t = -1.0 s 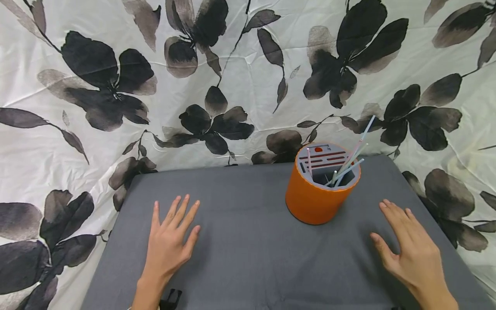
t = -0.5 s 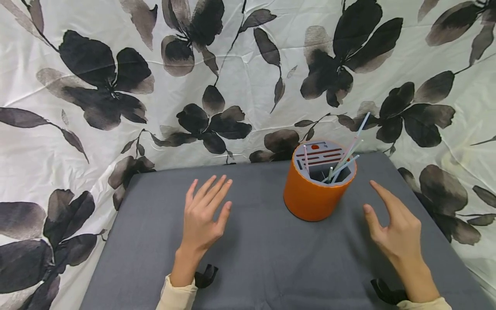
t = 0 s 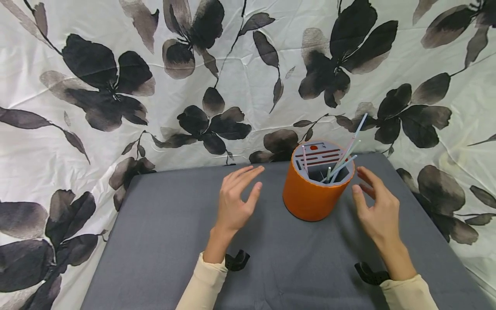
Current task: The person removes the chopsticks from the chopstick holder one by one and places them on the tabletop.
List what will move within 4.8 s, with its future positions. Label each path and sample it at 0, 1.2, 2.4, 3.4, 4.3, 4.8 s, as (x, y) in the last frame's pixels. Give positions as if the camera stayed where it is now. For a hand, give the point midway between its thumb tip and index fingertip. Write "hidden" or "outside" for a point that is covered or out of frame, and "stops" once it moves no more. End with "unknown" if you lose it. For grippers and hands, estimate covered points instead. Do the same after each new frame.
pink straw-like chopstick: (305, 160) (306, 163) (304, 149) (267, 167) (220, 215) (203, 227)
left hand: (268, 176) (315, 160) (307, 136) (269, 144) (225, 188) (207, 201)
right hand: (363, 176) (358, 165) (356, 163) (357, 168) stops

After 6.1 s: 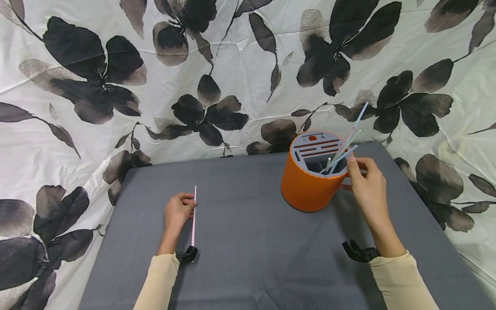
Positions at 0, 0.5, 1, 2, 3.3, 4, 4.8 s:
pale green straw-like chopstick: (328, 165) (328, 165) (328, 165) (328, 165) (329, 162) (327, 155) (303, 141)
left hand: (200, 200) (199, 199) (220, 181) (298, 158) (340, 164) (341, 151) (313, 130)

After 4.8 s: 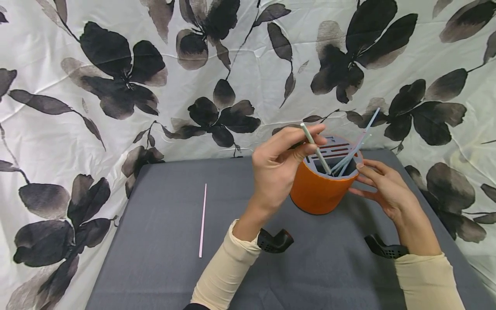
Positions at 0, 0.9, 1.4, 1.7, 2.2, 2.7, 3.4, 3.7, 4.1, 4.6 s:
pale green straw-like chopstick: (316, 150) (264, 185) (239, 206) (231, 212) (227, 216) (223, 220) (220, 223) stops
left hand: (326, 140) (267, 161) (246, 175) (238, 183) (233, 190) (228, 195) (226, 198) (226, 197) (225, 192) (257, 180)

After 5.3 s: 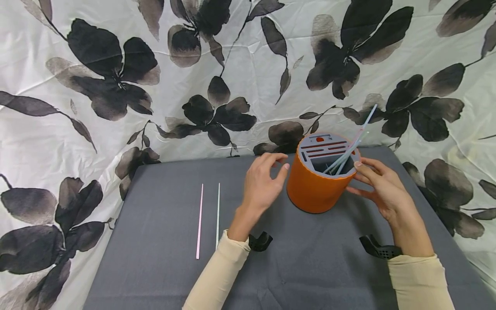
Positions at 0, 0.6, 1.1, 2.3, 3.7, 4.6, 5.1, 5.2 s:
light blue straw-like chopstick: (340, 160) (340, 160) (340, 160) (342, 159) (271, 141) (224, 182) (198, 198) (194, 201)
left hand: (294, 162) (321, 156) (345, 164) (344, 153) (278, 129) (231, 167) (203, 184) (198, 187)

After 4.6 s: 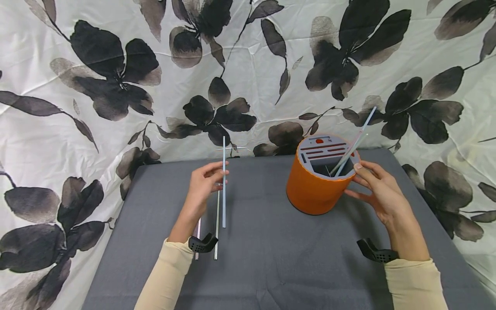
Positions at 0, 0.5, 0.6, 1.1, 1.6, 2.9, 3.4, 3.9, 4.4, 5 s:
light blue straw-like chopstick: (224, 182) (198, 198) (194, 201) (185, 215) (184, 222) stops
left hand: (232, 167) (204, 184) (199, 187) (190, 203) (189, 208) (198, 195) (228, 182) (262, 169) (306, 159) (342, 156)

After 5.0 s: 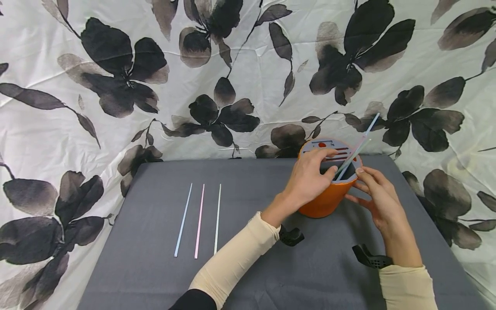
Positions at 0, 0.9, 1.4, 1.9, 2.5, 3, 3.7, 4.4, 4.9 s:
pink straw-like chopstick: (352, 155) (352, 155) (352, 154) (348, 158) (342, 153) (338, 144) (302, 126) (268, 171) (260, 203)
left hand: (344, 159) (356, 160) (356, 160) (354, 165) (352, 155) (351, 141) (311, 120) (277, 152) (268, 186)

